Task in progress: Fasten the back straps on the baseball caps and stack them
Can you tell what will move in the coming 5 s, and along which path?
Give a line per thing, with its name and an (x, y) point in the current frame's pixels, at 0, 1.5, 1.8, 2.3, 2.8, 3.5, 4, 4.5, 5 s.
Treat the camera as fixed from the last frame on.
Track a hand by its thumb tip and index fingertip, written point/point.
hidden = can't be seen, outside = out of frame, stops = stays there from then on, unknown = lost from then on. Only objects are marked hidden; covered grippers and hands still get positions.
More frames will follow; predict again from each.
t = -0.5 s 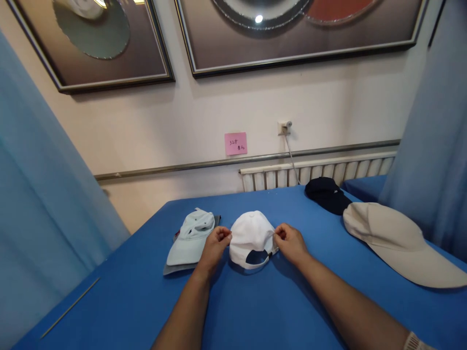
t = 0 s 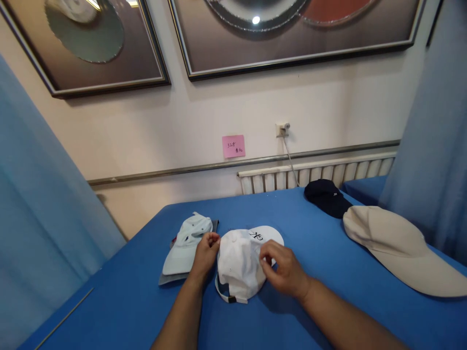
white baseball cap with CK logo: (247, 261) (249, 271) (253, 243) (259, 223) (253, 239) (250, 238) (246, 238) (246, 239) (248, 240)
left hand: (223, 240)/(219, 238) (215, 236)/(210, 236) (215, 236)/(211, 236) (233, 242)/(231, 240) (229, 241)/(226, 234) (229, 239)/(228, 239) (222, 235)/(217, 230) (222, 236)/(220, 233) (226, 244)/(223, 235)
right hand: (265, 262)/(261, 264) (279, 241)/(280, 243) (284, 234)/(286, 237) (285, 233)/(286, 234) (279, 254)/(284, 259) (275, 255)/(281, 261) (273, 252)/(277, 257) stops

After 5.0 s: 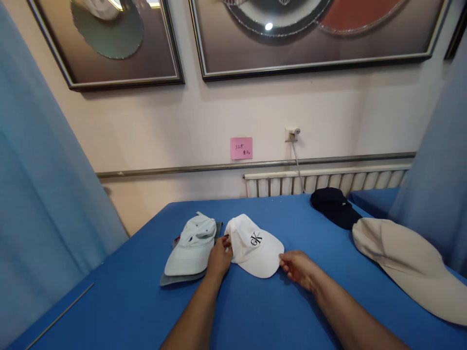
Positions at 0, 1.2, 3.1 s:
white baseball cap with CK logo: (253, 245) (253, 236) (297, 203)
left hand: (230, 247)/(227, 237) (222, 236)/(220, 232) (237, 243)/(240, 242)
right hand: (280, 256)/(281, 262) (281, 254)/(283, 258) (305, 213)/(303, 214)

